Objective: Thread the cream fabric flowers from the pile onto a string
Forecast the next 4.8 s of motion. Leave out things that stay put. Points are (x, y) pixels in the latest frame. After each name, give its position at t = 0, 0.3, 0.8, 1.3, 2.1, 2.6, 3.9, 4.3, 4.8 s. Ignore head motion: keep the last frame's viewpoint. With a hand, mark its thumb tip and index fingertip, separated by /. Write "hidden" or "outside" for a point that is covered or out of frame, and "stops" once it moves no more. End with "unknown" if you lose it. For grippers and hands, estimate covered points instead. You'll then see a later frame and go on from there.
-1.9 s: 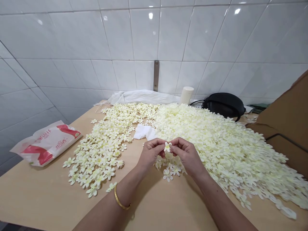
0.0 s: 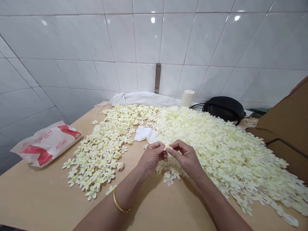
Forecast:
cream fabric flower: (167, 148) (167, 149) (170, 147) (167, 148) (169, 149) (169, 149) (170, 149) (184, 141) (177, 141)
left hand: (168, 146)/(165, 151) (169, 147)/(166, 155) (168, 144)/(169, 148) (168, 146)/(167, 149) (169, 148)/(167, 150) (169, 148)/(165, 149) (168, 150)/(169, 153) (165, 147)/(164, 151) (167, 148)/(168, 146)
right hand: (168, 149)/(169, 151) (169, 152)/(165, 148) (169, 148)/(174, 149) (172, 149)/(167, 154) (172, 148)/(168, 153) (172, 147)/(170, 152) (174, 149)/(169, 152) (185, 142)/(181, 140) (178, 144)/(175, 139)

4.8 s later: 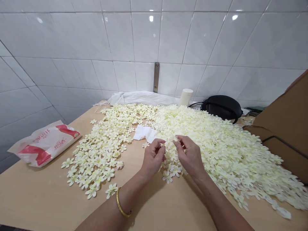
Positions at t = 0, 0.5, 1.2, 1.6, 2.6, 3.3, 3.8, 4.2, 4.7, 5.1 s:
cream fabric flower: (176, 139) (166, 144) (168, 146) (170, 144) (168, 148) (176, 138) (175, 139) (165, 145) stops
right hand: (176, 142)/(174, 138) (170, 148)/(165, 150) (171, 146)/(170, 152) (173, 144)/(173, 148) (172, 146)/(169, 153) (178, 141)/(179, 142) (177, 141)/(179, 143) (169, 149)/(165, 147) (171, 148)/(165, 151) (170, 148)/(165, 154)

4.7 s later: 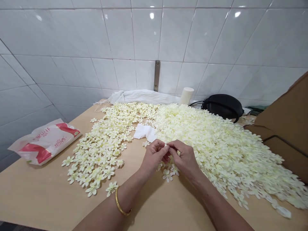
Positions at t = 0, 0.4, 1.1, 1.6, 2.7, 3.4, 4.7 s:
left hand: (172, 145)/(166, 148) (166, 141)/(165, 149) (166, 145)/(165, 148) (168, 144)/(165, 148) (167, 142)/(166, 150) stops
right hand: (171, 147)/(165, 150) (170, 147)/(166, 153) (173, 149)/(168, 151) (169, 147)/(163, 150) (171, 148)/(168, 155) (168, 149)/(165, 155) (170, 147)/(168, 157)

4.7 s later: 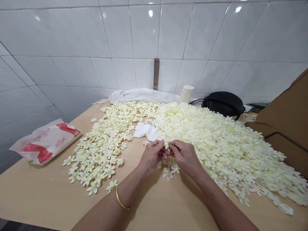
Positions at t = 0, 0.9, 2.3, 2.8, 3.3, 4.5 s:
cream fabric flower: (167, 145) (166, 146) (176, 140) (172, 145) (170, 147) (190, 132)
left hand: (166, 140)/(165, 147) (166, 141)/(164, 150) (166, 142)/(164, 148) (167, 150)/(171, 151) (170, 147)/(171, 152) (165, 143)/(166, 149)
right hand: (170, 146)/(168, 155) (170, 146)/(167, 148) (176, 140)/(177, 144) (175, 142)/(172, 145) (174, 144)/(169, 148) (189, 135)/(186, 130)

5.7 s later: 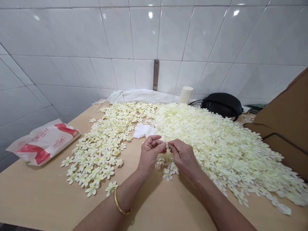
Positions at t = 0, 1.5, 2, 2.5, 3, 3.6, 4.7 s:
cream fabric flower: (167, 144) (165, 144) (167, 144) (165, 146) (170, 112) (175, 119) (170, 121)
left hand: (166, 143)/(161, 139) (166, 143)/(162, 147) (166, 145)/(164, 147) (168, 143)/(166, 145) (169, 115)/(168, 118) (174, 116)/(172, 119) (172, 118)/(169, 120)
right hand: (171, 145)/(166, 149) (169, 148)/(162, 141) (166, 145)/(165, 142) (168, 144)/(169, 152) (169, 114)/(172, 120) (175, 114)/(182, 126) (171, 119)/(171, 124)

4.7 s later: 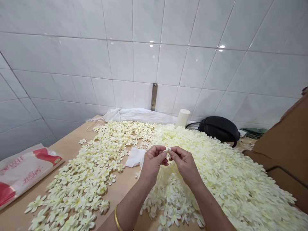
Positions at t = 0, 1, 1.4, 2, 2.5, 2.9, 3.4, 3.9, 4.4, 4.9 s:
left hand: (169, 151)/(166, 152) (164, 151)/(161, 156) (165, 152)/(163, 155) (166, 154)/(165, 157) (170, 150)/(169, 158) (169, 149)/(167, 153) (168, 149)/(167, 152) (171, 150)/(172, 152) (174, 154)/(173, 155) (172, 154)/(171, 155)
right hand: (169, 151)/(168, 156) (165, 154)/(165, 158) (166, 153)/(167, 154) (170, 153)/(167, 155) (177, 153)/(170, 153) (175, 154)/(169, 154) (172, 152)/(169, 154) (176, 152)/(170, 156) stops

